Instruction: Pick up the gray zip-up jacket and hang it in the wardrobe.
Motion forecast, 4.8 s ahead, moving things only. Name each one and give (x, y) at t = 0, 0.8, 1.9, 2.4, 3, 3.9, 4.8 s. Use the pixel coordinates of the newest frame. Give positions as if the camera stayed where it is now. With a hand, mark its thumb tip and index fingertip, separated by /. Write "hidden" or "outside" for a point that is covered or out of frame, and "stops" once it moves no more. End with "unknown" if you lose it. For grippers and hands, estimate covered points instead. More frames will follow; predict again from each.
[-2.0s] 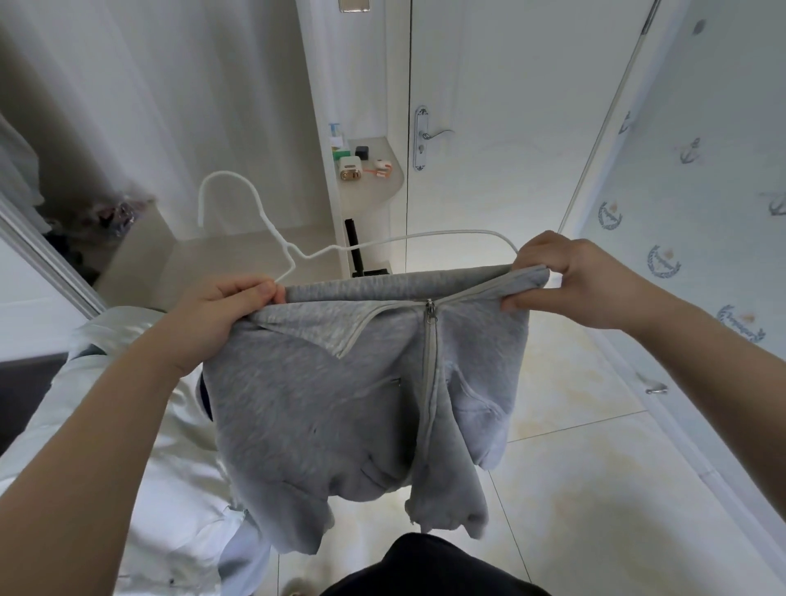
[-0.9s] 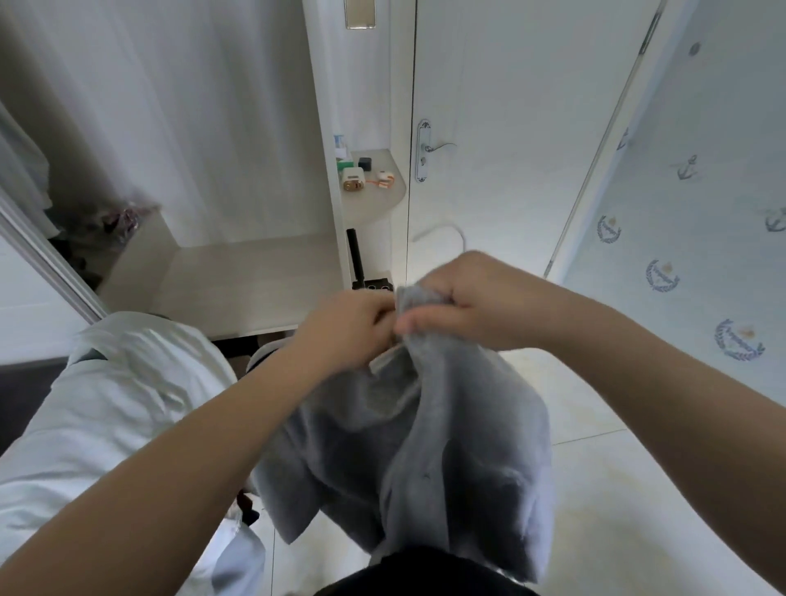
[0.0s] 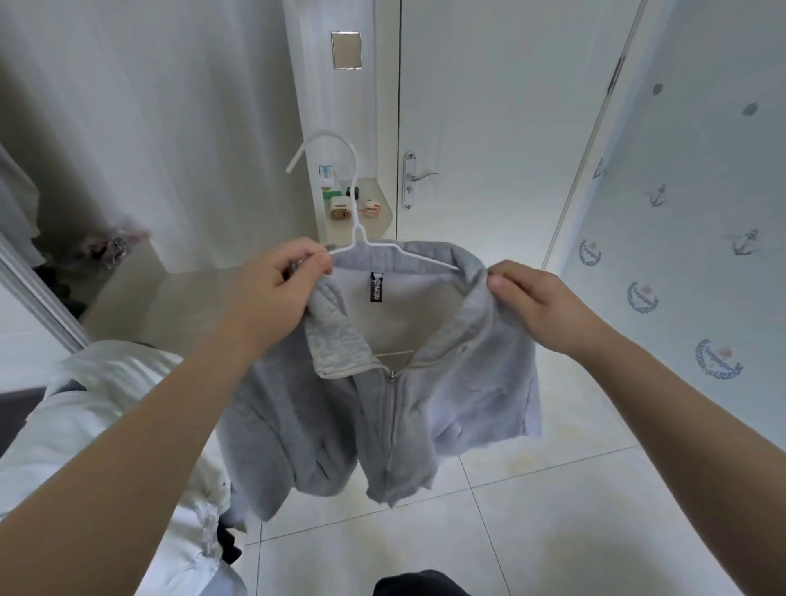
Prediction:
gray zip-up jacket: (381, 381) (409, 458) (354, 393) (282, 252) outside outside outside
white wire hanger: (368, 256) (410, 293) (328, 224) (198, 58) outside outside outside
left hand: (324, 255)/(332, 273) (372, 244)/(400, 251) (267, 208)/(277, 227) (122, 70)/(147, 70) outside outside outside
right hand: (490, 278)/(481, 294) (438, 302)/(428, 316) (437, 267)/(441, 298) (321, 77)/(300, 96) outside outside outside

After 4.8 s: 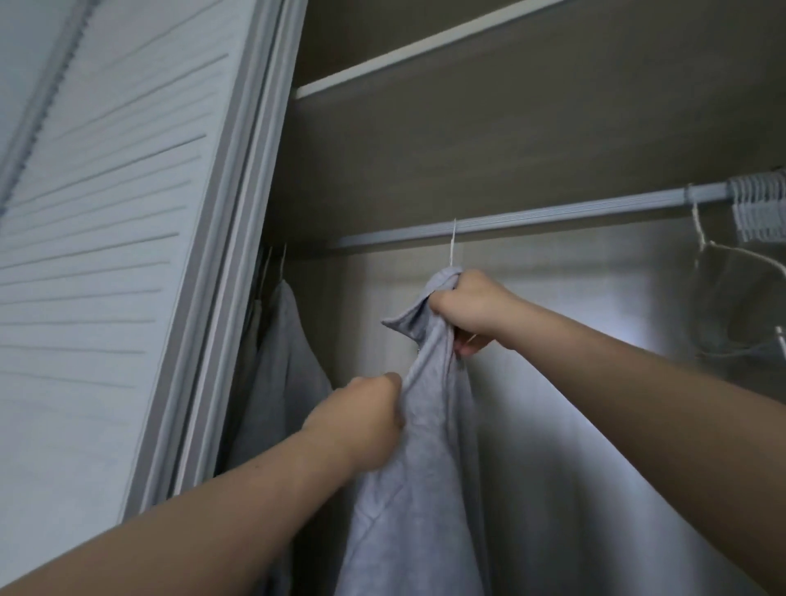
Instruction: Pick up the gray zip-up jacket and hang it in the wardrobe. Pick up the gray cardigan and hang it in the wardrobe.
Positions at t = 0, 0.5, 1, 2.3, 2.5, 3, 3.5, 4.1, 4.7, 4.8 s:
gray zip-up jacket: (415, 461) (360, 468) (300, 437) hidden hidden hidden hidden hidden hidden hidden
white wire hanger: (451, 270) (382, 281) (304, 290) (36, 83) hidden hidden hidden hidden hidden hidden
left hand: (401, 409)/(393, 405) (351, 431)/(328, 403) (271, 423)/(279, 401) unknown
right hand: (438, 307)/(438, 322) (332, 307)/(338, 320) (279, 312)/(278, 319) unknown

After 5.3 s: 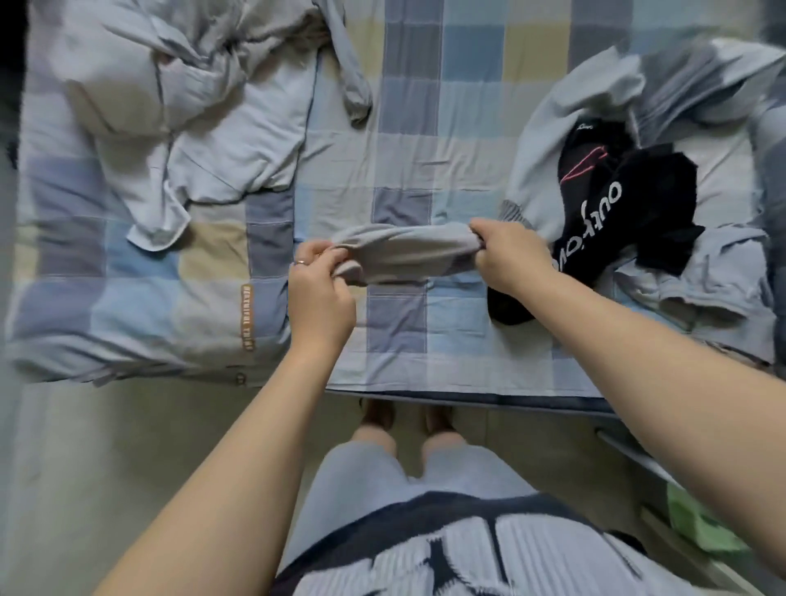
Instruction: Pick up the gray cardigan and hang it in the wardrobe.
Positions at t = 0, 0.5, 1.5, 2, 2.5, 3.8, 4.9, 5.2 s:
gray cardigan with black lining: (522, 209) (460, 213) (398, 301) (320, 250) (300, 256) (415, 315) (506, 218) (493, 208)
left hand: (334, 278)/(348, 258) (456, 93)/(431, 43) (402, 209)/(345, 121) outside outside (349, 41)/(366, 94) (493, 184)/(526, 174) (397, 127)/(394, 186)
right hand: (487, 251)/(474, 247) outside outside (399, 273)/(396, 203) (349, 309)/(373, 257) (432, 203)/(454, 107) unknown

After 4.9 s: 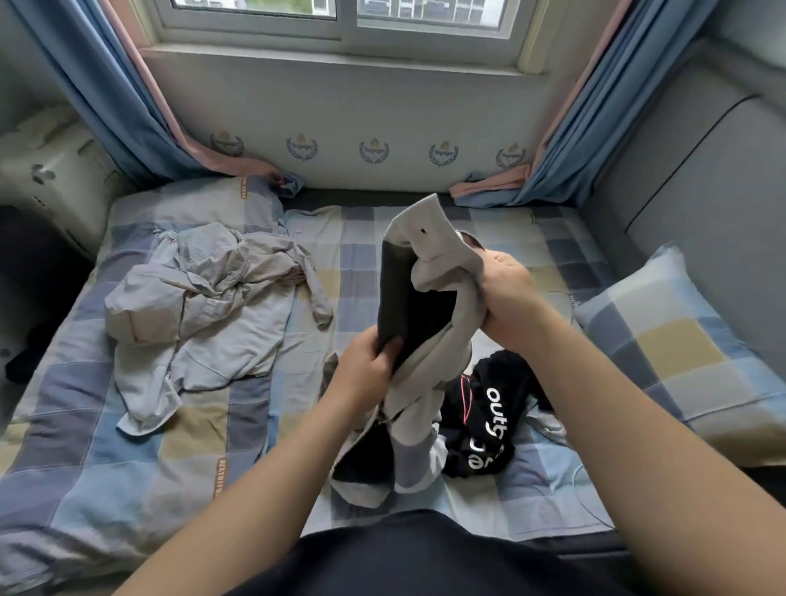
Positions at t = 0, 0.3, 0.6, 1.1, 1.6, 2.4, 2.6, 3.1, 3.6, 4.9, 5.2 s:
gray cardigan with black lining: (411, 356) (407, 352) (382, 392) (398, 359) (377, 392) (412, 376) (409, 364) (377, 397) (391, 402) (403, 426) (393, 416)
left hand: (398, 338)/(410, 334) (360, 321)/(359, 344) (366, 310)/(375, 316) (377, 340)/(374, 330) (347, 299)/(359, 297) (424, 390)/(407, 353) (381, 341)/(384, 348) (342, 324)/(362, 319) (396, 349)/(383, 289) (396, 372)/(388, 360) (368, 341)/(362, 331)
right hand: (454, 247)/(433, 262) (460, 265)/(456, 275) (452, 285)/(463, 258) (402, 247)/(401, 259) (396, 358)/(387, 352) (418, 264)/(405, 269) (420, 252)/(415, 244) (397, 382)/(399, 383) (408, 308)/(406, 322) (403, 360)/(422, 370) (426, 365)/(422, 379)

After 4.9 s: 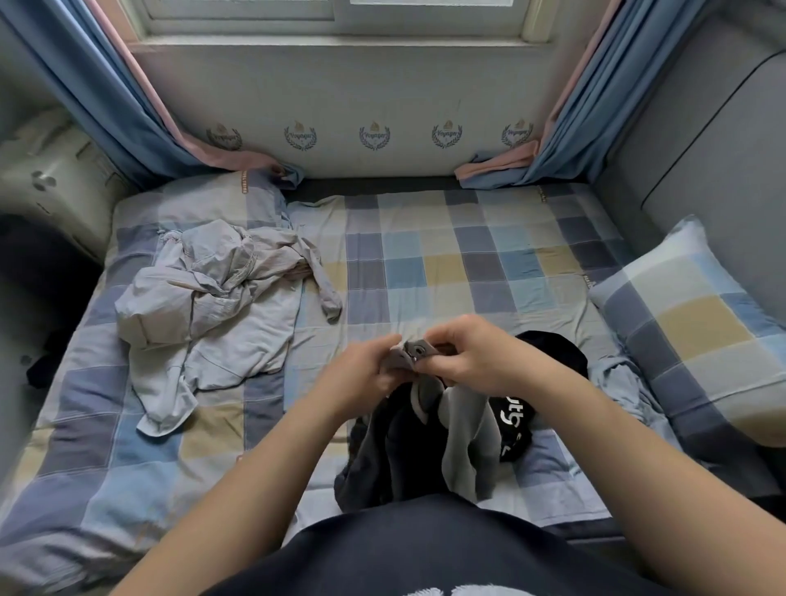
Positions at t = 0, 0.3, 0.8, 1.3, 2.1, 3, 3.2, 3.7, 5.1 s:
gray cardigan with black lining: (418, 430) (407, 420) (393, 417) (409, 424) (444, 438) (429, 513) outside hidden hidden
left hand: (408, 372)/(399, 360) (378, 343)/(370, 334) (367, 341)/(351, 340) (403, 358)/(402, 333) (382, 367)/(393, 371) (492, 454)/(471, 459) (478, 589)/(478, 558) unknown
right hand: (415, 363)/(435, 373) (439, 364)/(436, 379) (429, 358)/(430, 354) (421, 348)/(425, 349) (496, 399)/(510, 413) (480, 539)/(470, 541) outside unknown

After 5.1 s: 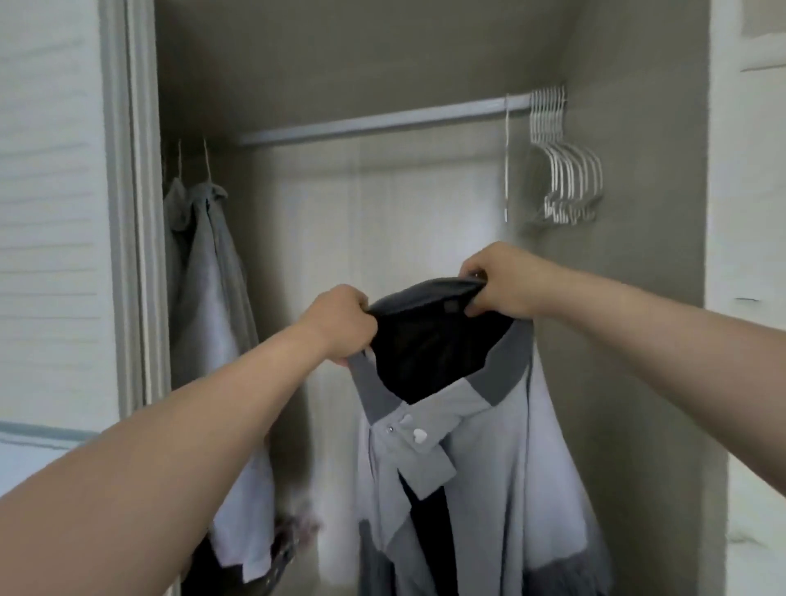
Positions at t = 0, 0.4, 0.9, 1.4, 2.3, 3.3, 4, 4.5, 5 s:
gray cardigan with black lining: (467, 449) (422, 348) (381, 303) (371, 303) (371, 356) hidden hidden hidden hidden
white wire hanger: (506, 172) (506, 172) (500, 170) (516, 185) (459, 181) hidden hidden hidden hidden
left hand: (353, 327)/(360, 335) (344, 241)/(351, 246) (385, 170)/(384, 194) (359, 186)/(357, 205) (363, 208)/(362, 230) outside unknown
right hand: (470, 309)/(470, 300) (520, 222)/(508, 229) (482, 164)/(495, 162) (516, 166)/(514, 154) (520, 190)/(497, 187) unknown

